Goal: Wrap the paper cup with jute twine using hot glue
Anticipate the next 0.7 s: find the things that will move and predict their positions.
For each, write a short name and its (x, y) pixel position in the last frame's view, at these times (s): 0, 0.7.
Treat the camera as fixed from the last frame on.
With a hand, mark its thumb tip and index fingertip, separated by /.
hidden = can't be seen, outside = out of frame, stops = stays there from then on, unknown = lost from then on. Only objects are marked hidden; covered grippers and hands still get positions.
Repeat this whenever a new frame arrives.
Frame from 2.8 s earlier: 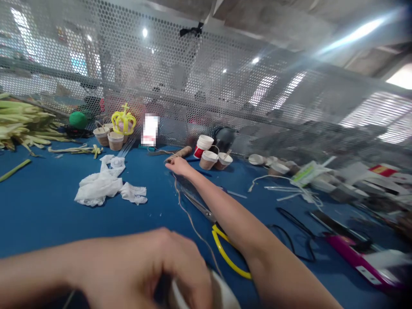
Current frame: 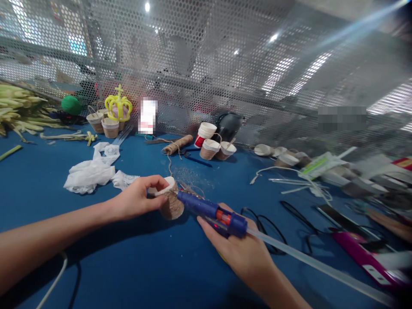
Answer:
right hand: (204, 214)/(199, 219) (208, 224)/(200, 219)

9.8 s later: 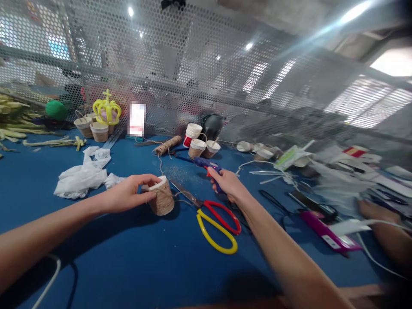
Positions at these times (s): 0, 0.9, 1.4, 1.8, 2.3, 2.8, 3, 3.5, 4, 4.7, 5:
twine-wrapped paper cup: (162, 197) (163, 199) (163, 200) (163, 201) (163, 202) (168, 215) (167, 214) (168, 211) (168, 205) (167, 207) (164, 208)
blue hot glue gun: (210, 168) (204, 177) stops
jute twine strand: (162, 167) (173, 189) (177, 190) (176, 188) (175, 187) (167, 184) (167, 184) (161, 167) stops
left hand: (157, 193)/(165, 188) (159, 197)/(165, 195) (157, 200)/(160, 202) (158, 201)/(158, 202) (155, 202)/(159, 202) (156, 206)/(160, 208) (156, 204)/(160, 206) (156, 188)/(158, 183) (153, 178)/(146, 179) (166, 203)/(168, 186) (168, 202)/(162, 202)
right hand: (208, 168)/(207, 178) (179, 191)/(177, 199) (182, 189)/(182, 193) (179, 189)/(180, 194) (177, 189)/(178, 194) (181, 194)/(184, 200) (181, 195)/(185, 200) (186, 194)/(190, 198) (183, 194)/(186, 199) (179, 194)/(181, 201) (175, 196)/(178, 204)

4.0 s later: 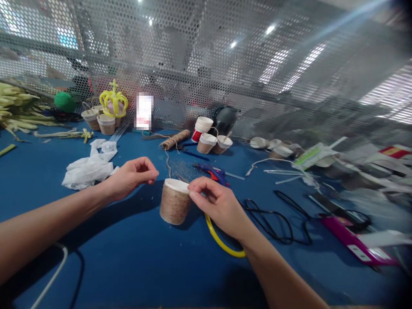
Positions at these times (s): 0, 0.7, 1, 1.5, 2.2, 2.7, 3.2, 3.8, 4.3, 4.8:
twine-wrapped paper cup: (175, 203) (173, 204) (171, 205) (170, 204) (170, 196) (167, 190) stops
blue hot glue gun: (216, 174) (216, 174) (216, 174) (216, 174) (216, 174) (216, 174) (215, 173) (212, 168) (207, 190) (206, 191)
left hand: (159, 173)/(152, 174) (172, 201)/(175, 183) (175, 199)/(168, 199) (175, 201)/(172, 199) (168, 189)/(166, 192) (163, 186)/(162, 189) (163, 190)/(160, 193) (162, 183)/(156, 184) stops
right hand: (192, 192)/(195, 197) (186, 192)/(189, 198) (183, 193)/(185, 202) (181, 192)/(184, 200) (185, 196)/(186, 203) (189, 206)/(193, 217) (215, 173)/(216, 170) (197, 183)/(193, 182) (194, 196)/(193, 201) (195, 196)/(193, 198)

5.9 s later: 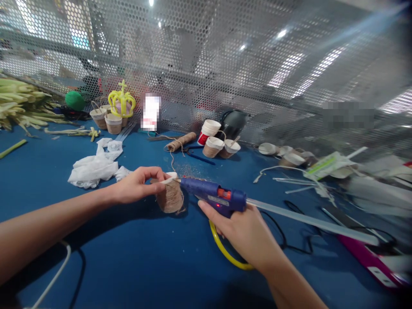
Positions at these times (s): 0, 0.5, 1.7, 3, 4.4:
right hand: (202, 201)/(200, 205) (203, 200)/(202, 208) (202, 201)/(200, 205) (205, 201)/(207, 211) (202, 205)/(199, 207)

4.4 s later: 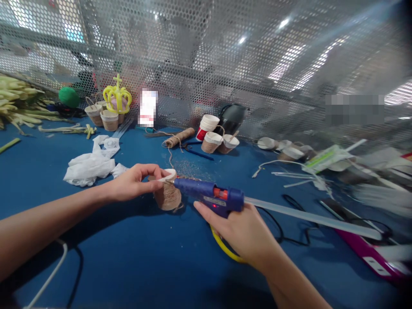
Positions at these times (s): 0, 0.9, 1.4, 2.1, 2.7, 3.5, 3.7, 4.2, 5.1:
twine-wrapped paper cup: (168, 192) (167, 192) (167, 193) (167, 191) (167, 192) (168, 196) (166, 197) (168, 204) (170, 215)
blue hot glue gun: (212, 194) (216, 191) (209, 197) (218, 186) (230, 165) (224, 179) stops
jute twine strand: (171, 161) (171, 161) (171, 161) (171, 161) (171, 161) (182, 194) (177, 195) (185, 182) (186, 182)
left hand: (165, 182)/(156, 187) (165, 182)/(156, 186) (165, 182)/(157, 188) (165, 182)/(154, 186) (165, 182)/(156, 186) (167, 186)/(157, 189) (167, 189)/(157, 192) (169, 196)/(158, 199) (168, 202)/(159, 201)
right hand: (200, 201)/(197, 202) (201, 198)/(203, 205) (197, 203)/(193, 206) (204, 193)/(210, 209) (221, 167)/(223, 179) (182, 195)/(189, 190) (178, 197)/(179, 202) (190, 187)/(195, 201) (189, 190)/(195, 202)

